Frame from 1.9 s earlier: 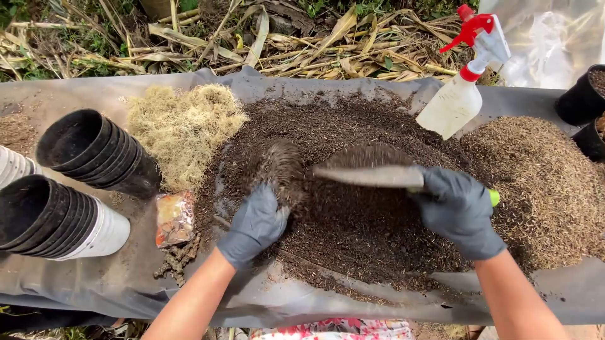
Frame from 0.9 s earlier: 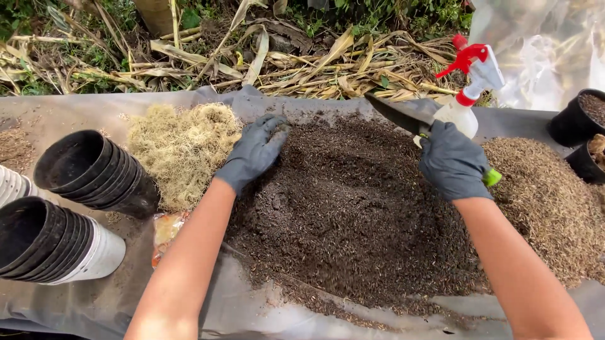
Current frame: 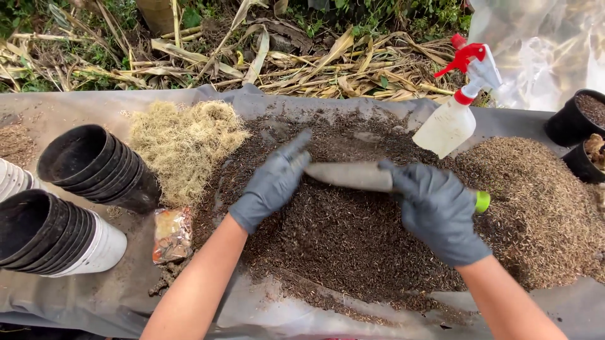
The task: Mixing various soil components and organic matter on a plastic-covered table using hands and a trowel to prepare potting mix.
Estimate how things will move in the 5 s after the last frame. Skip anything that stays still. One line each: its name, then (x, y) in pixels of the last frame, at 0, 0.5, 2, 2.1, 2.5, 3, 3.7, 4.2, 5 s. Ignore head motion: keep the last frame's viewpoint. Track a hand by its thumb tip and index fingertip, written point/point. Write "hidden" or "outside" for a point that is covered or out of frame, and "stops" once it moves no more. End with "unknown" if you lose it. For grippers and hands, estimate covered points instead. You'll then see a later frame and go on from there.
metal trowel with green-tipped grey handle: (386, 178) (447, 196) hidden (441, 185) stops
pile of dark potting soil mix: (345, 212) (348, 213) (340, 212) (341, 213) (339, 211) (329, 213) (326, 213) (332, 228) (334, 213)
left hand: (309, 150)/(310, 130) (296, 175)/(308, 171) (289, 176)/(305, 127) (294, 174)/(297, 137) (294, 195)/(314, 172) (258, 152)/(268, 146) (232, 142)/(243, 144) (237, 142)/(244, 146) (265, 159)/(264, 149)
right hand: (423, 191)/(411, 168) (462, 213)/(451, 197) (357, 134)/(351, 128) (323, 180)/(320, 152) (350, 186)/(338, 168) (345, 186)/(345, 180) (339, 171)/(328, 157) (292, 200)/(294, 182) (356, 165)/(360, 160)

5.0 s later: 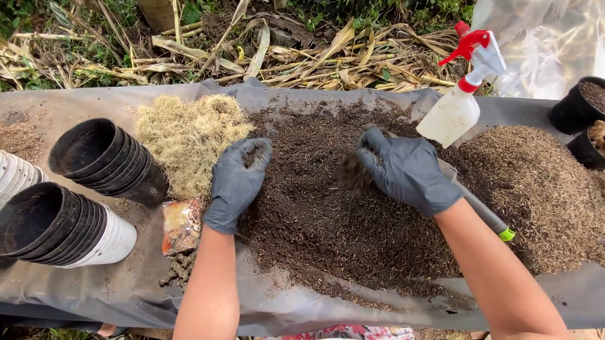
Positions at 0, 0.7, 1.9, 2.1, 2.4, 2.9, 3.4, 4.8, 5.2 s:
left hand: (271, 151)/(270, 141) (299, 185)/(313, 147) (323, 162)/(337, 148) (321, 156)/(330, 143) (306, 148)/(303, 149) (286, 156)/(288, 145) (299, 201)/(272, 161) (293, 212)/(260, 175) (302, 222)/(303, 185)
right hand: (361, 155)/(365, 151) (343, 171)/(333, 156) (375, 185)/(374, 155) (372, 177)/(367, 163) (351, 145)/(343, 135) (345, 143)/(338, 137) (367, 200)/(378, 157) (381, 228)/(392, 182) (392, 202)/(370, 183)

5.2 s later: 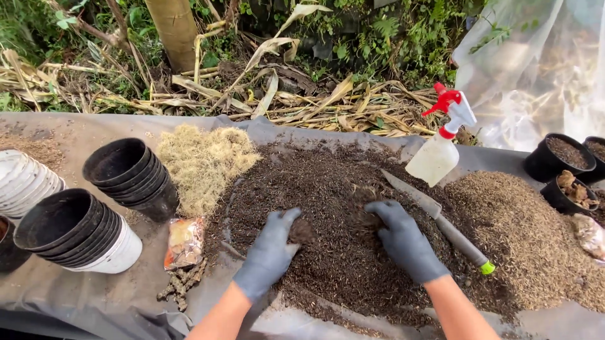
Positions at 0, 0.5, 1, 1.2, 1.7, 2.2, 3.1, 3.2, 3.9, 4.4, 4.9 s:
pile of dark potting soil mix: (336, 227) (332, 227) (332, 230) (332, 230) (333, 234) (334, 231) (332, 230) (329, 229) (336, 233) (335, 224) (328, 248)
left hand: (298, 246)/(301, 211) (309, 206)/(307, 181) (301, 207)/(298, 189) (301, 200)/(296, 192) (308, 195)/(302, 172) (300, 202)/(295, 206) (311, 221)/(316, 208) (299, 209)/(307, 194) (313, 237)/(321, 200) (307, 206)/(300, 185) (269, 183)/(275, 175)
right hand: (382, 231)/(362, 213) (336, 237)/(333, 193) (356, 225)/(339, 201) (352, 220)/(345, 204) (320, 198)/(316, 173) (352, 206)/(343, 196) (350, 221)/(330, 205) (350, 217)/(336, 194) (358, 225)/(349, 195) (342, 263)/(329, 234) (307, 223)/(310, 199)

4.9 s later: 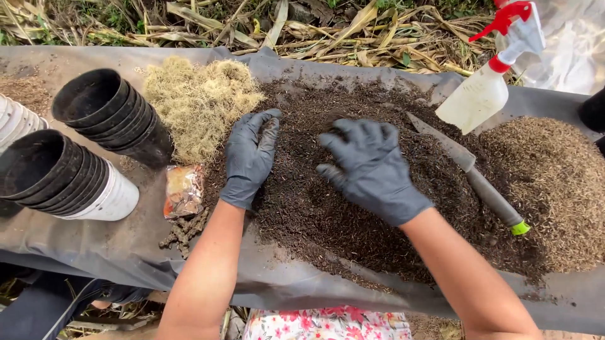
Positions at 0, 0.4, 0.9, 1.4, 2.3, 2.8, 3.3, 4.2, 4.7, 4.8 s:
metal trowel with green-tipped grey handle: (464, 160) (464, 160) (464, 160) (464, 160) (464, 160) (464, 160) (464, 160) (497, 147) (464, 150) (459, 138)
pile of dark potting soil mix: (340, 198) (368, 167) (343, 180) (350, 180) (347, 192) (351, 182) (344, 180) (366, 178) stops
left hand: (274, 123)/(280, 114) (288, 138)/(290, 119) (290, 144)/(290, 127) (282, 136)/(298, 119) (308, 150)/(302, 140) (309, 151)/(304, 139) (308, 154)/(303, 143) (295, 152)/(302, 137) stops
right hand: (318, 170)/(322, 143) (309, 204)/(298, 192) (356, 151)/(372, 159) (413, 149)/(389, 129) (326, 158)/(321, 128) (374, 121)/(374, 112) (350, 189)/(340, 159) (495, 169)/(509, 153) (458, 175)/(466, 162) (459, 164)/(467, 154)

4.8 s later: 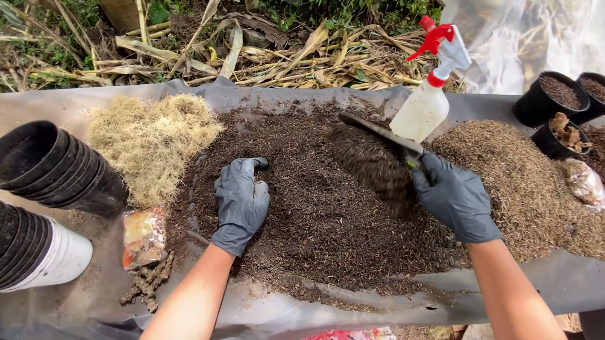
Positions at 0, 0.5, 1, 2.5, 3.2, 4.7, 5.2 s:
metal trowel with green-tipped grey handle: (412, 150) (360, 118) (372, 121) (413, 158) (413, 179) (427, 172) (447, 170)
left hand: (260, 184)/(266, 165) (254, 169)/(242, 141) (254, 158)/(242, 136) (293, 138)/(294, 114) (258, 195)/(272, 183) (224, 168)/(240, 142) (188, 179)/(210, 151)
right hand: (415, 174)/(422, 164) (366, 135)/(369, 138) (386, 139)/(381, 131) (421, 177)/(415, 167) (426, 195)/(433, 195) (432, 193)/(434, 181) (448, 186)/(452, 184)

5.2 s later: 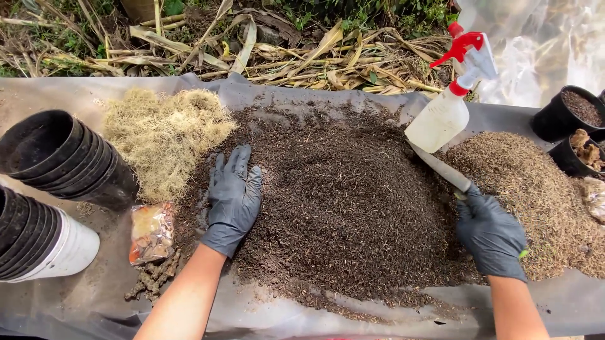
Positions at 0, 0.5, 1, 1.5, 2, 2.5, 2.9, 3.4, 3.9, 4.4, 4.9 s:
metal trowel with green-tipped grey handle: (461, 183) (477, 211) (416, 143) (414, 166) (462, 195) (387, 171) (349, 167) (434, 178) (402, 288) (373, 232) (358, 271)
left hand: (197, 176)/(221, 149) (244, 169)/(240, 147) (258, 171)/(251, 152) (256, 169)/(252, 153) (261, 167)/(247, 162) (279, 187)/(257, 149) (293, 200)/(264, 151) (268, 193)/(275, 172) (243, 173)/(253, 161) (228, 175)/(246, 157) (218, 171)/(241, 153)
right hand: (462, 199)/(466, 197) (474, 235)/(482, 224) (414, 163)/(417, 150) (414, 190)/(416, 178) (463, 213)/(465, 207) (403, 216)/(396, 173) (384, 189)/(366, 159) (434, 195)/(437, 183) (404, 270)/(388, 254) (392, 237)/(378, 223) (370, 288)/(362, 263)

